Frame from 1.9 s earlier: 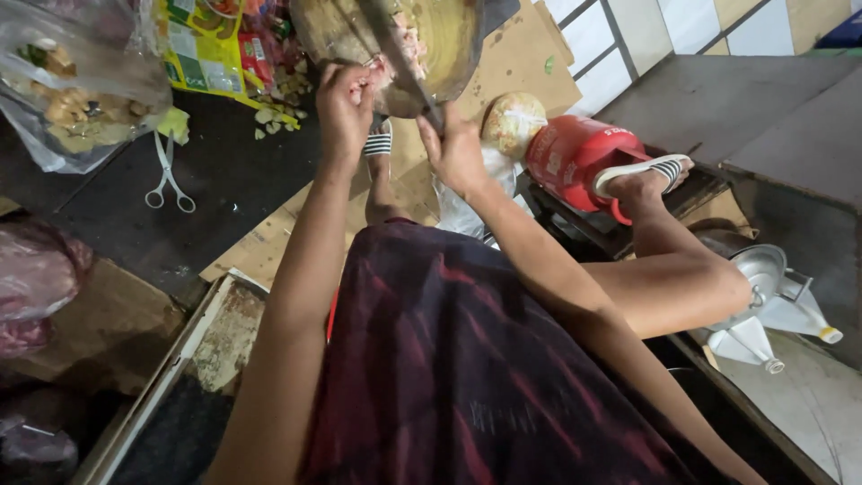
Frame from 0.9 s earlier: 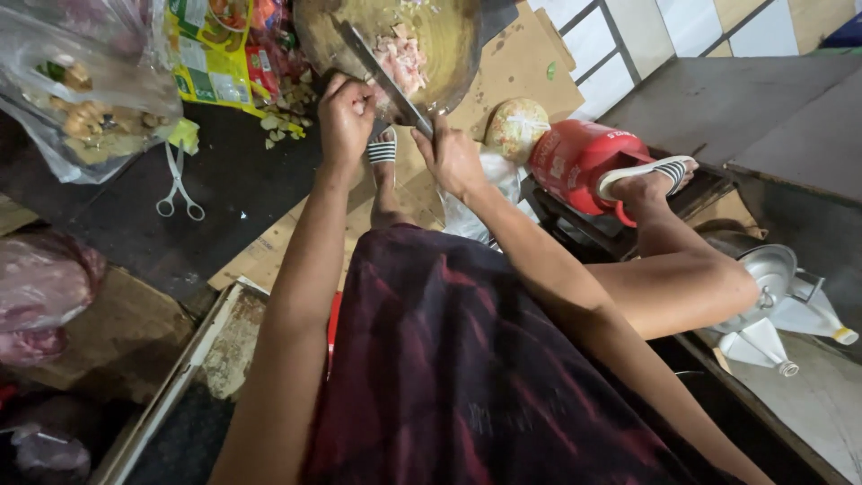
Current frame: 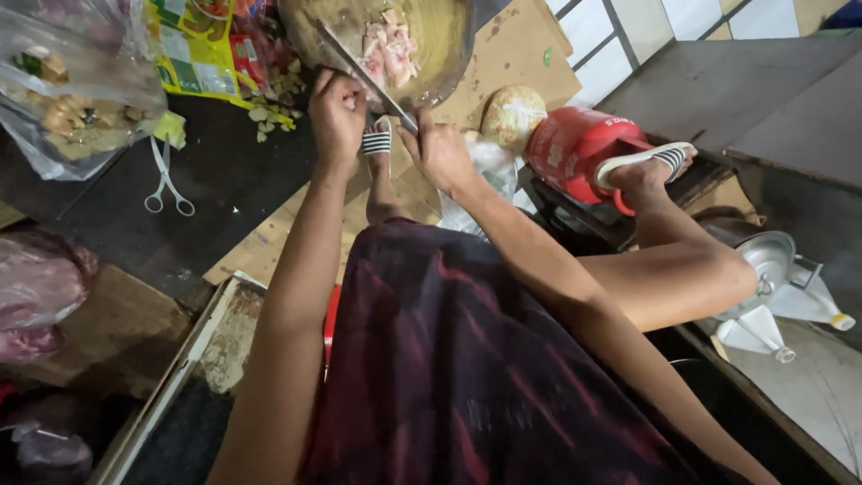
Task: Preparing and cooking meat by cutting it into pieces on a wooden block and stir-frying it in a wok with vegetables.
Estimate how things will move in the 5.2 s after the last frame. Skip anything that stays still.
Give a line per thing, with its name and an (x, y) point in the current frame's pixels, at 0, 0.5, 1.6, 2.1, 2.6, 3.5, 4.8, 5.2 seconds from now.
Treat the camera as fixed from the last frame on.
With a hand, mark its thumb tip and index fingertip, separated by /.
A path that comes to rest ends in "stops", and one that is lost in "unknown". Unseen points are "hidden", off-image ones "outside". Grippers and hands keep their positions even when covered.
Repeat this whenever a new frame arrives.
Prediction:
steel cleaver with wooden handle: (373, 84) (422, 56) (375, 69) (375, 69) (411, 84) (405, 76) (404, 56) (368, 75)
pile of pink meat pieces: (387, 54) (380, 61) (385, 57) (382, 57) (387, 58) (373, 67) (367, 73) (381, 66)
left hand: (361, 90)/(360, 91) (363, 79)/(375, 41) (372, 95)/(358, 70) (376, 99)/(356, 69) (369, 64)/(366, 42) (354, 95)/(350, 80) (343, 81)/(335, 79) (353, 88)/(349, 80)
right hand: (402, 129)/(414, 108) (433, 110)/(450, 124) (400, 119)/(419, 116) (404, 122)/(420, 118) (437, 132)/(456, 144) (432, 133)/(445, 138) (421, 112)/(438, 112) (399, 124)/(417, 120)

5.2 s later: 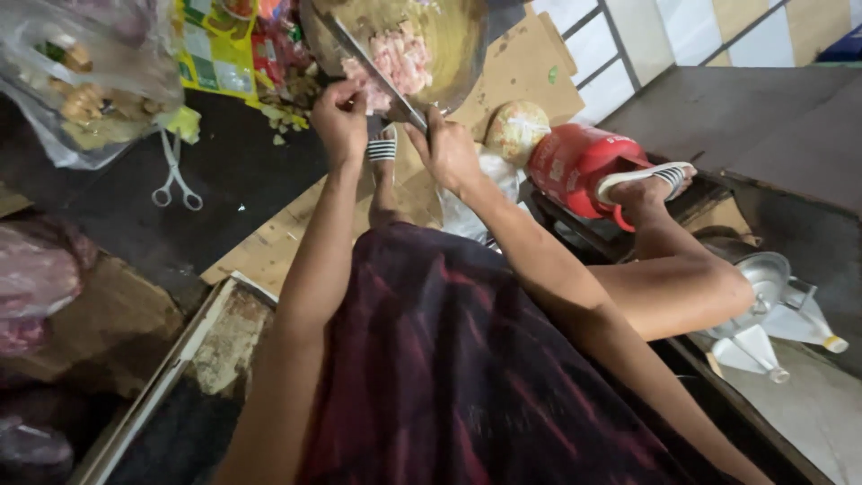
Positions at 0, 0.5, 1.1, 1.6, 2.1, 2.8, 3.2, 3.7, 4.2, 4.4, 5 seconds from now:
steel cleaver with wooden handle: (379, 74) (377, 72) (389, 74) (420, 64) (382, 66) (412, 56) (398, 57) (391, 57) (393, 70) (385, 104) (483, 90)
pile of pink meat pieces: (391, 67) (385, 65) (383, 69) (380, 75) (382, 66) (367, 66) (378, 64) (380, 62) (379, 71) (384, 66) (401, 67)
left hand: (361, 87)/(358, 79) (360, 87)/(352, 86) (364, 99)/(360, 85) (370, 97)/(360, 68) (361, 91)/(355, 67) (368, 89)/(362, 85) (364, 96)/(355, 87) (361, 100)/(358, 95) (366, 112)/(354, 104) (366, 116)/(356, 104) (382, 82)/(381, 75)
right hand: (406, 124)/(424, 121) (405, 120)/(422, 116) (422, 122)/(434, 110) (436, 116)/(455, 129) (411, 113)/(427, 113) (417, 112)/(429, 105) (409, 112)/(425, 112) (410, 114)/(426, 109) (412, 122)/(427, 117) (405, 137)/(421, 126) (491, 136)/(491, 165)

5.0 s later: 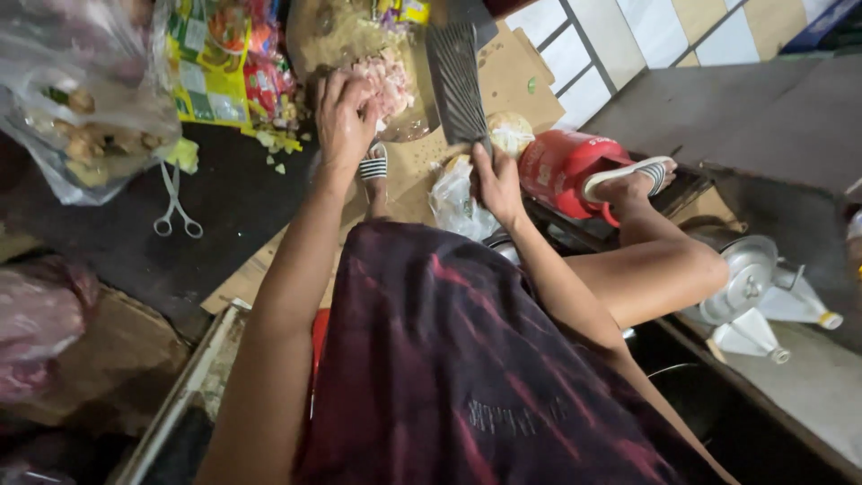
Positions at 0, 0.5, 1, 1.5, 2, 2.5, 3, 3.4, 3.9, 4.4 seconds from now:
steel cleaver with wooden handle: (463, 100) (424, 136) (396, 162) (526, 374) outside (542, 411) (377, 122) (363, 74) (379, 84) (379, 84)
pile of pink meat pieces: (385, 85) (395, 104) (385, 87) (551, 326) (537, 473) (528, 474) stops
left hand: (369, 101)/(368, 94) (423, 113)/(414, 57) (431, 96)/(425, 80) (585, 401)/(605, 407) outside (480, 276)/(482, 267) (194, 124)/(196, 124) outside outside outside
right hand: (475, 142)/(479, 169) (428, 166)/(424, 191) (429, 197)/(411, 209) (533, 419)/(514, 412) outside (520, 442)/(507, 440) (389, 195)/(408, 188) (405, 141)/(414, 118) (462, 279)/(468, 281) (451, 264)/(455, 263)

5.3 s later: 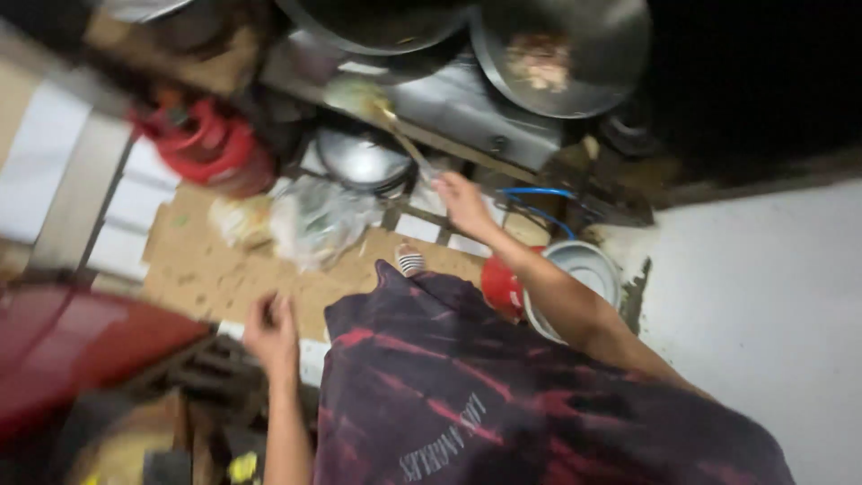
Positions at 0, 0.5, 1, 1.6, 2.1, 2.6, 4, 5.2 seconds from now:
long-handled metal cooking spoon: (401, 139) (584, 88) (557, 49) (587, 67) (601, 56) (560, 79) hidden (597, 42)
left hand: (289, 296)/(274, 292) (304, 342)/(305, 347) (318, 348)/(318, 352) (302, 345)/(302, 350) (307, 344)/(310, 351) (314, 346)/(316, 354) (311, 351)/(314, 357) (308, 332)/(309, 336)
right hand: (436, 187)/(434, 183) (606, 120)/(602, 105) (574, 67)/(569, 58) (597, 92)/(594, 95) (609, 79)/(608, 72) (588, 95)/(582, 91) unknown

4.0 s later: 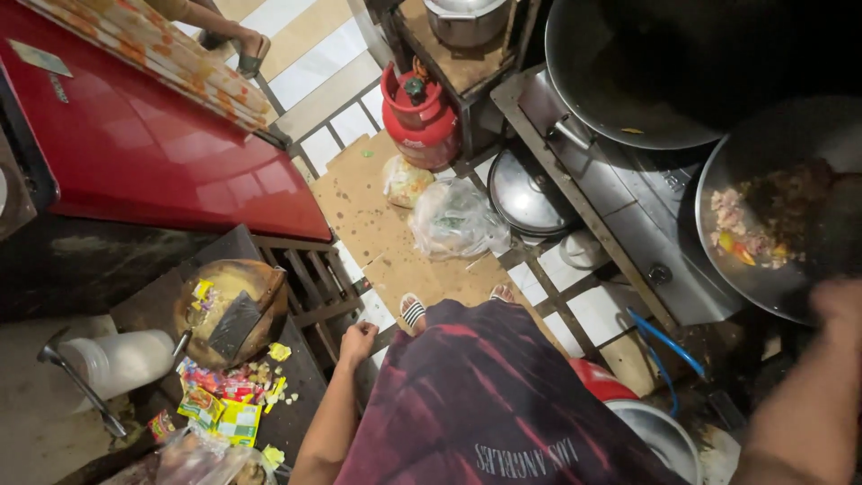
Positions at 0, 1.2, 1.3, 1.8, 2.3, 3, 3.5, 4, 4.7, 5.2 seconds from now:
long-handled metal cooking spoon: hidden (850, 259) outside (799, 260) (794, 290) hidden hidden hidden hidden hidden
left hand: (377, 325)/(376, 330) (385, 309)/(383, 312) (383, 310)/(382, 314) (386, 307)/(383, 311) (382, 311)/(379, 315) (379, 346)/(383, 353) (235, 342)/(236, 343) (203, 302)/(197, 301) (57, 239)/(66, 232) unknown

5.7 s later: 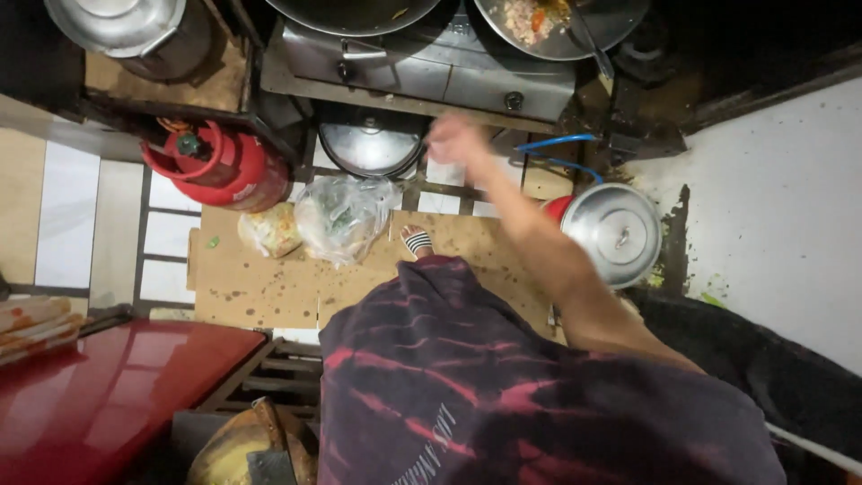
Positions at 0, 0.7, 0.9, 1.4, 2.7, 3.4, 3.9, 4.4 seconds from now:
small clear plastic bag of seasoning: (444, 139) (431, 160) (459, 126) outside hidden (208, 349) outside outside
right hand: (441, 131)/(433, 123) (436, 178)/(422, 140) (466, 123)/(462, 116) outside (576, 3)/outside (209, 361)/(192, 353) (160, 408)/(164, 397) (260, 311)/(264, 302)

